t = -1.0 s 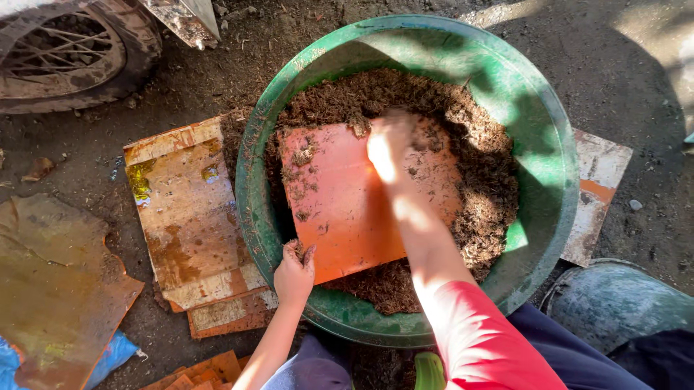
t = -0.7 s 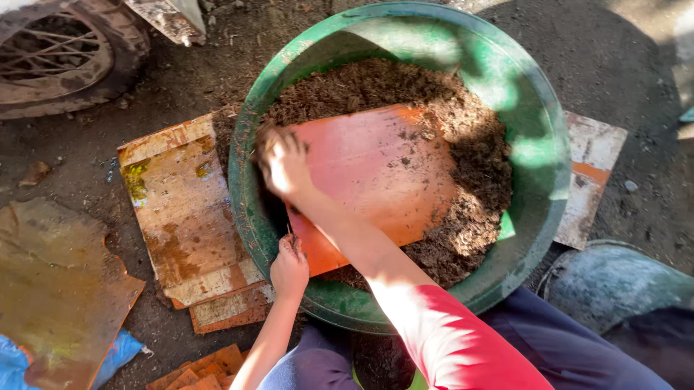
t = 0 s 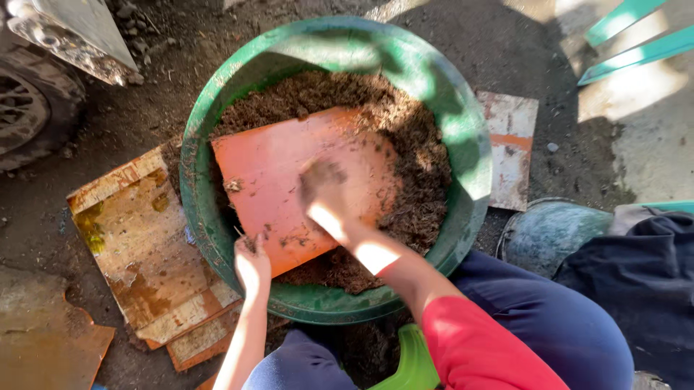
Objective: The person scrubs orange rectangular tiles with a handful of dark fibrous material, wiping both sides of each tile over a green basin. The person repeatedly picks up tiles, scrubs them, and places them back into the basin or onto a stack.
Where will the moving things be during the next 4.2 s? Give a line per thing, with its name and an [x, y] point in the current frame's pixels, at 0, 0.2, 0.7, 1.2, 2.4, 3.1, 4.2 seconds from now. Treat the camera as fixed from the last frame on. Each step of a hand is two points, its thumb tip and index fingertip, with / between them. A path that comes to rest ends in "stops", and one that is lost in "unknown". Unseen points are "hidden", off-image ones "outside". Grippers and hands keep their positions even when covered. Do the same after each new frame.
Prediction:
orange rectangular tile: [301, 186] [273, 198] [261, 214] [264, 220] [265, 229] [274, 204] [269, 196]
handful of dark fibrous material: [321, 179] [257, 217] [361, 193] [282, 180] [317, 130] [396, 198] [382, 187]
left hand: [258, 234]/[250, 236] [219, 263]/[211, 266] [205, 292]/[201, 293] [212, 305]/[205, 302] [215, 307]/[213, 309] [219, 282]/[207, 278] [231, 279]/[226, 275]
right hand: [305, 185]/[308, 168] [241, 231]/[239, 199] [349, 183]/[358, 168] [267, 181]/[264, 165] [308, 129]/[309, 111] [382, 195]/[385, 180] [368, 190]/[374, 168]

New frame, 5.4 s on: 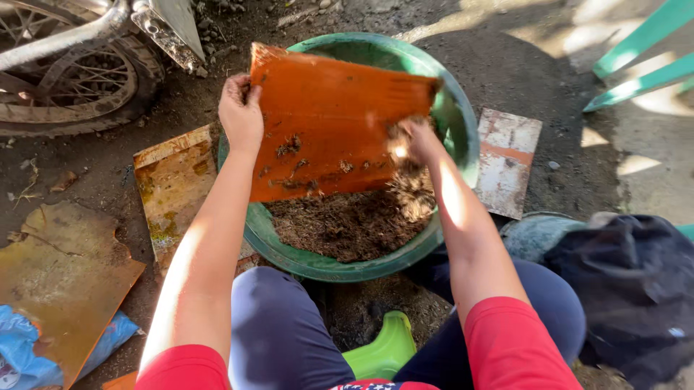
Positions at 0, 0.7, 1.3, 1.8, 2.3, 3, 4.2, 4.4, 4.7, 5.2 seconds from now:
orange rectangular tile: [331, 128] [353, 142] [324, 148] [350, 152] [324, 154] [334, 129] [316, 118] [306, 122] [301, 123] [300, 119]
handful of dark fibrous material: [403, 141] [304, 55] [389, 99] [289, 88] [437, 99] [457, 72] [310, 37] [288, 48] [389, 31] [386, 65]
left hand: [255, 89]/[251, 83] [278, 103]/[272, 87] [242, 114]/[233, 101] [259, 114]/[255, 99] [229, 126]/[227, 120] [220, 127]/[227, 130] [257, 88]/[248, 78] [238, 99]/[220, 82] [232, 102]/[212, 91] [211, 100]/[206, 96]
right hand: [393, 152]/[399, 125] [305, 96]/[291, 51] [397, 126]/[379, 100] [297, 106]/[293, 74] [438, 123]/[425, 104] [450, 45]/[449, 36] [331, 57]/[302, 49] [324, 67]/[287, 58] [388, 53]/[381, 26] [365, 63]/[375, 30]

